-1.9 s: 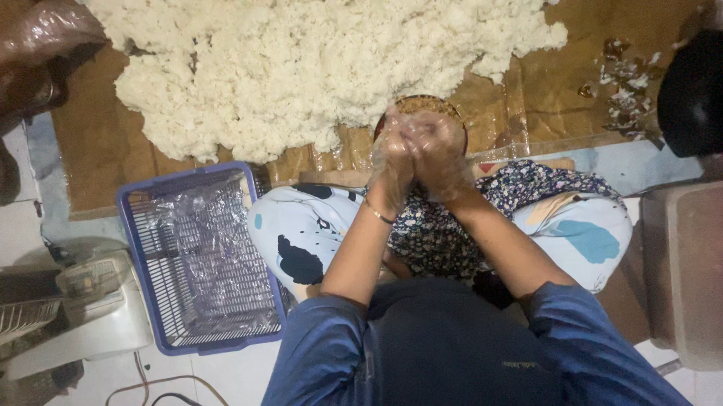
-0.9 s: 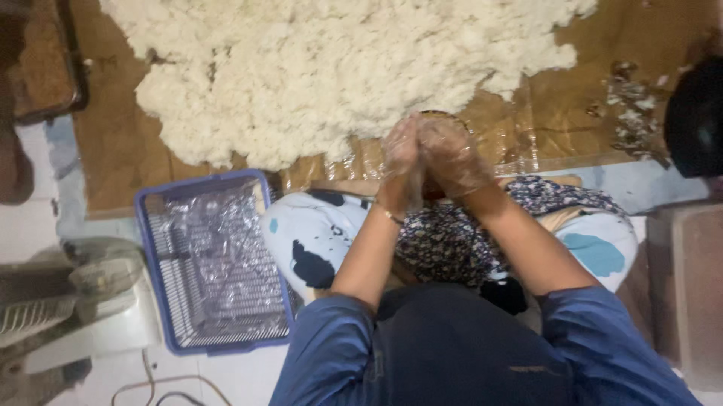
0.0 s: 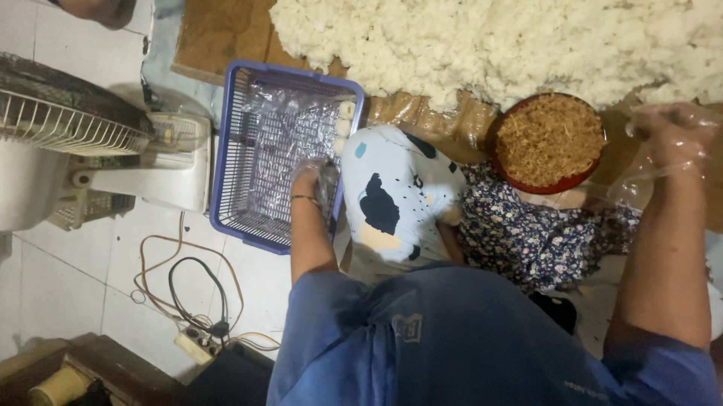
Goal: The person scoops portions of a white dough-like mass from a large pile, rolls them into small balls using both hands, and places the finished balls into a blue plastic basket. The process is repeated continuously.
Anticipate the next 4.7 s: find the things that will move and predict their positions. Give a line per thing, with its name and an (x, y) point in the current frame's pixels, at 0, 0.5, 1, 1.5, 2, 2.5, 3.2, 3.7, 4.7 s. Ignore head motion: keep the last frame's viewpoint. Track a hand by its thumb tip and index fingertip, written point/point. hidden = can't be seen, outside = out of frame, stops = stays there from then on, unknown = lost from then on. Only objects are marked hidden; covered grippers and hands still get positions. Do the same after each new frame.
blue plastic basket: (286, 158) (286, 159) (287, 158) (282, 155) (284, 132) stops
white rice ball: (324, 171) hidden hidden hidden hidden (340, 142) hidden hidden hidden
left hand: (331, 153)/(330, 158) (370, 96)/(353, 91) (364, 126)/(357, 112) (367, 130)/(364, 116) (378, 107)/(373, 94) (500, 104)/(496, 104) (316, 69)/(327, 89) (452, 57)/(452, 43) (503, 99)/(520, 98)
right hand: (638, 113)/(647, 109) (653, 99)/(670, 87) (373, 102)/(364, 76) (366, 96)/(362, 92) outside (626, 97)/(635, 77) (611, 96)/(624, 86) (605, 105)/(608, 100) (617, 107)/(621, 103)

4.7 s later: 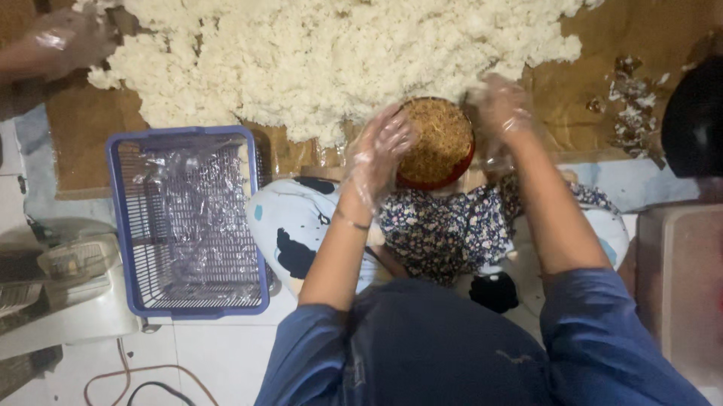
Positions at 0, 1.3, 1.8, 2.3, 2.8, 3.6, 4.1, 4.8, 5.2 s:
white rice ball: (488, 96) (375, 143) (377, 142) (369, 151) (373, 149) (379, 153) (381, 155) (394, 129) (394, 130)
left hand: (378, 117)/(396, 110) (378, 140)/(387, 125) (378, 140)/(387, 123) (368, 147)/(383, 135) (370, 146)/(389, 132) (380, 149)/(393, 135) (379, 153)/(392, 136) (392, 127)/(393, 113) (386, 117)/(398, 108)
right hand: (477, 90)/(480, 85) (483, 47)/(503, 31) (487, 95)/(500, 87) outside outside (483, 5)/outside outside (446, 136)/(455, 129) (438, 127)/(438, 125)

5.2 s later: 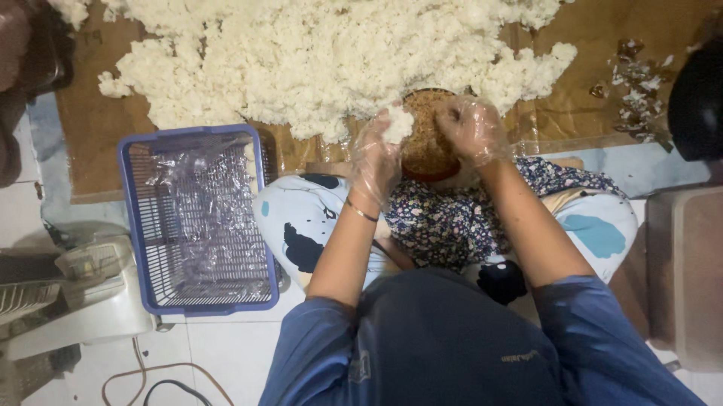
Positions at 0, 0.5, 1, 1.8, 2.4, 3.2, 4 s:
white rice ball: (396, 124) (409, 114) (411, 121) (413, 110) (361, 129) (265, 222) hidden
left hand: (388, 112)/(400, 103) (370, 102)/(405, 89) (391, 81)/(429, 81) (398, 95)/(411, 91) (358, 115)/(361, 112) (265, 208)/(269, 207) (410, 99)/(416, 92)
right hand: (440, 119)/(440, 118) (429, 107)/(420, 96) (405, 115)/(406, 110) (426, 103)/(414, 90) (498, 101)/(508, 105) (524, 90)/(524, 73) (490, 77)/(483, 76)

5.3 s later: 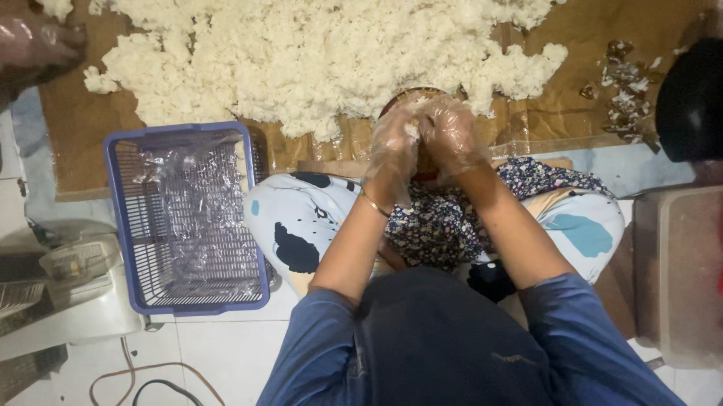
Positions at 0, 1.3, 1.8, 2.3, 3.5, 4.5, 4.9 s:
white rice ball: (412, 122) (407, 99) (415, 121) (191, 176) (248, 233) stops
white rice ball: hidden hidden hidden hidden (502, 101) (392, 118) (409, 119)
left hand: (414, 123)/(420, 106) (391, 89)/(410, 92) (414, 98)/(420, 92) (206, 159)/(202, 157) (349, 93)/(354, 88) (393, 108)/(386, 100) (393, 100)/(410, 94)
right hand: (419, 113)/(418, 110) (415, 106)/(410, 95) (418, 127)/(415, 122) (490, 117)/(488, 97) (495, 106)/(490, 107) (439, 133)/(437, 125) (419, 118)/(414, 110)

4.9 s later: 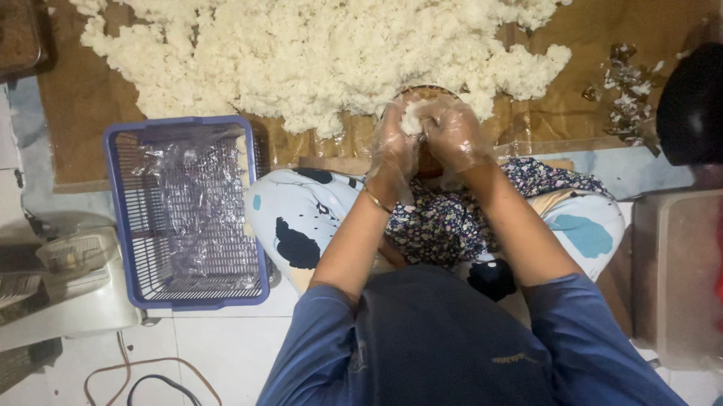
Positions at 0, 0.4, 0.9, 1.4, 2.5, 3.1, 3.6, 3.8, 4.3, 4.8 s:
white rice ball: (412, 117) (416, 116) (416, 117) (416, 116) (402, 112) (250, 251) hidden hidden hidden hidden
white rice ball: hidden hidden hidden hidden hidden hidden hidden hidden (496, 94) (403, 124)
left hand: (396, 98)/(413, 93) (416, 110)/(415, 98) (391, 99)/(421, 94) (401, 89)/(426, 111) (406, 97)/(410, 101) (257, 240)/(256, 238) (214, 159)/(204, 149) (281, 108)/(275, 96) (378, 101)/(380, 94) (381, 102)/(415, 105)
right hand: (422, 117)/(417, 108) (440, 131)/(438, 120) (432, 110)/(429, 107) (410, 127)/(405, 112) (460, 101)/(460, 93) (491, 90)/(502, 92) (494, 78)/(495, 59) (476, 88)/(473, 71) (476, 100)/(483, 94) (402, 125)/(397, 100)

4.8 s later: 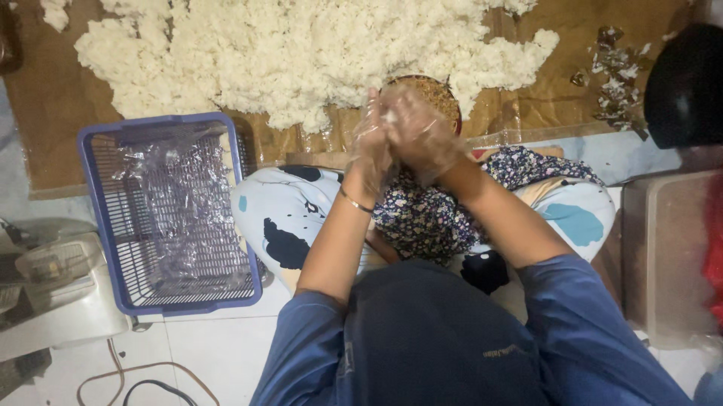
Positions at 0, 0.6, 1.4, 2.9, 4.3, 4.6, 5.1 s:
white rice ball: (391, 116) (397, 118) (388, 113) (396, 110) (225, 169) (245, 261) (236, 261)
left hand: (368, 94)/(403, 95) (397, 115)/(406, 103) (382, 108)/(385, 101) (385, 83)/(412, 91) (246, 158)/(236, 149) (242, 253)/(242, 254) (242, 251)/(241, 257)
right hand: (390, 117)/(384, 91) (467, 67)/(465, 55) (429, 126)/(426, 117) (383, 118)/(388, 103) (513, 78)/(523, 76) (507, 87)/(526, 87) (504, 65)/(510, 55)

